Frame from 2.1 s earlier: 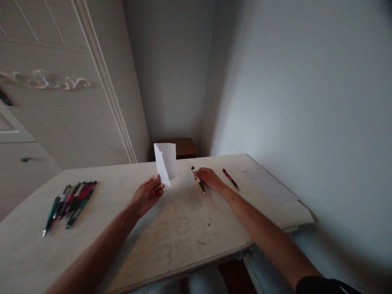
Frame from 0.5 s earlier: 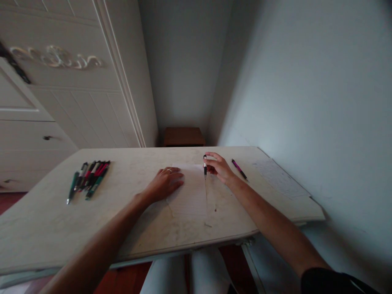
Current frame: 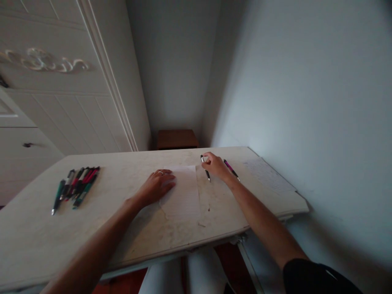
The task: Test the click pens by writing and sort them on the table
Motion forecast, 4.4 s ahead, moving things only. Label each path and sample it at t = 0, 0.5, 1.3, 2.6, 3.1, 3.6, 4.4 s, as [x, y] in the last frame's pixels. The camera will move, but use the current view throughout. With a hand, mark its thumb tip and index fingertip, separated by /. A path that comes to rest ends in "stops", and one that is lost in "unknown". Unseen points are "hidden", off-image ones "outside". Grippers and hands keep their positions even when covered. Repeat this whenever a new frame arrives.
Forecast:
white and black click pen: [206, 169] [237, 165] [234, 169] stops
green click pen: [59, 195] [59, 195] [59, 195] [55, 199] [47, 196] [157, 183] [186, 183]
left hand: [174, 183]/[176, 179] [173, 183]/[175, 179] [173, 182]/[175, 178] [50, 214]/[49, 202] [21, 196]/[5, 190] [142, 163]/[140, 163] [174, 167]/[173, 164]
right hand: [204, 163]/[202, 155] [234, 161]/[232, 161] [233, 156]/[229, 158] [199, 177]/[205, 184] [198, 180]/[205, 186] [198, 178]/[208, 184] [189, 182]/[188, 184]

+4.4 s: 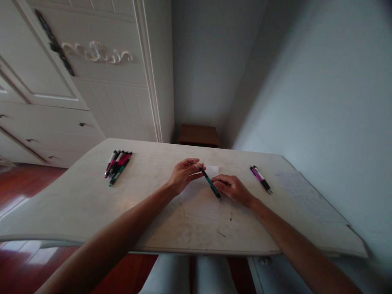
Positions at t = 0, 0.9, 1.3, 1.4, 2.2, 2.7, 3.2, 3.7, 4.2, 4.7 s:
green click pen: [212, 185] [219, 181] [217, 177] [219, 175] [218, 176] [220, 173] [220, 173] [224, 168] stops
left hand: [201, 165]/[198, 162] [204, 168]/[204, 169] [203, 164]/[200, 174] [202, 163]/[203, 170] [201, 165]/[198, 175] [206, 169]/[203, 166] [204, 165]/[198, 182] [207, 170]/[204, 165] [205, 166]/[203, 177] [205, 168]/[202, 170]
right hand: [214, 184]/[211, 185] [221, 178]/[215, 185] [218, 180]/[218, 181] [220, 177]/[220, 179] [220, 178]/[219, 179] [225, 172]/[223, 178] [224, 173]/[225, 169] [227, 170]/[228, 165] stops

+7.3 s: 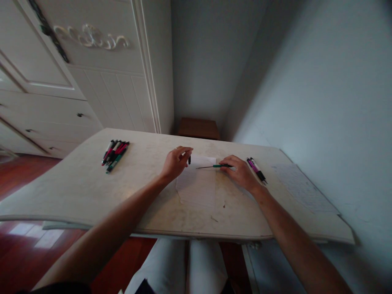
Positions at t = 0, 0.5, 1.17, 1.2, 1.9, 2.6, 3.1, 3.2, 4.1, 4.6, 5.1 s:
green click pen: [220, 166] [217, 169] [215, 171] [215, 171] [217, 167] [213, 169] [199, 163] [197, 163] [186, 164] [187, 171] [189, 164]
thin pen ink refill: [205, 167] [202, 169] [200, 170] [200, 169] [215, 151] [227, 157] [213, 167] [212, 169] [216, 168] [207, 171] [198, 170]
left hand: [191, 152]/[193, 152] [193, 152]/[190, 156] [188, 144]/[185, 152] [187, 143]/[185, 151] [169, 139]/[173, 147] [206, 180]/[205, 171] [191, 163]/[192, 161] [189, 162]/[190, 160] [177, 163]/[182, 158] [198, 173]/[199, 167] [186, 168]/[187, 169]
right hand: [221, 167]/[218, 165] [218, 170]/[215, 169] [215, 171]/[212, 167] [216, 171]/[213, 167] [217, 168]/[217, 158] [215, 172]/[217, 155] [218, 167]/[220, 157] [216, 169]/[217, 161] [223, 167]/[219, 161] [215, 171]/[211, 163] [220, 168]/[216, 158]

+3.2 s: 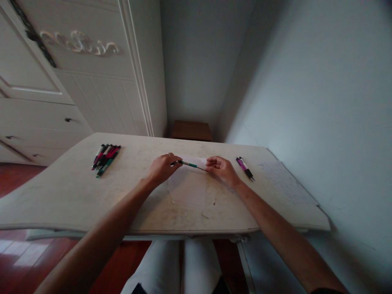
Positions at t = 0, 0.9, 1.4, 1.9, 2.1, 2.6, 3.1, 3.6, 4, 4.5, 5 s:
green click pen: [188, 164] [178, 165] [179, 172] [181, 165] stops
black pen grip section: hidden hidden hidden hidden hidden hidden [184, 165] [184, 161] [189, 161] [191, 158] [193, 160]
thin pen ink refill: [202, 169] [206, 168] [197, 171] [188, 170] stops
left hand: [181, 163]/[182, 161] [169, 165]/[174, 160] [189, 173]/[190, 168] [178, 169]/[179, 170] [177, 167]/[177, 166] [177, 159]/[184, 154] [192, 169]/[190, 162] [189, 162]/[186, 162] stops
right hand: [206, 169]/[208, 161] [213, 167]/[209, 161] [205, 171]/[202, 164] [210, 167]/[207, 159] [212, 166]/[208, 158] [213, 164]/[211, 156] [202, 165]/[199, 166] [190, 154]/[196, 166] [193, 159]/[192, 163] [196, 159]/[195, 157] [200, 156]/[199, 166]

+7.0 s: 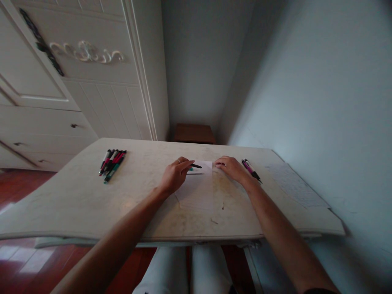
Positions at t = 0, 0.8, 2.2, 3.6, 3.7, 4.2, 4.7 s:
green click pen: [190, 169] [190, 169] hidden [188, 169] [188, 169] [183, 167] [183, 167]
black pen grip section: [196, 166] [196, 164] [198, 171] [219, 159] stops
left hand: [189, 166]/[196, 162] [190, 166]/[194, 163] [191, 172]/[195, 173] [186, 170]/[188, 168] [186, 170]/[188, 168] [180, 167]/[183, 166] [180, 167]/[182, 165]
right hand: [217, 165]/[213, 166] [209, 163]/[207, 160] [201, 174]/[199, 173] [220, 159]/[218, 157] [220, 158]/[218, 158] [220, 159]/[218, 158] [223, 161]/[220, 155]

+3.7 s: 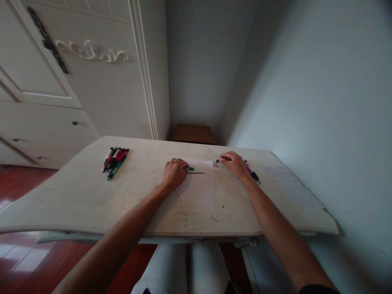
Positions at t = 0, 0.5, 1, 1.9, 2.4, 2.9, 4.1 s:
left hand: [187, 168]/[190, 167] [182, 166]/[185, 165] [182, 165]/[184, 164] [182, 165]/[184, 164] [182, 165]/[184, 164] [182, 165]/[184, 164] [179, 161]/[175, 165]
right hand: [221, 158]/[219, 158] [220, 159]/[218, 158] [223, 161]/[221, 156] [222, 158]/[219, 151] [223, 157]/[222, 151] [223, 156]/[222, 149] [238, 145]/[234, 158]

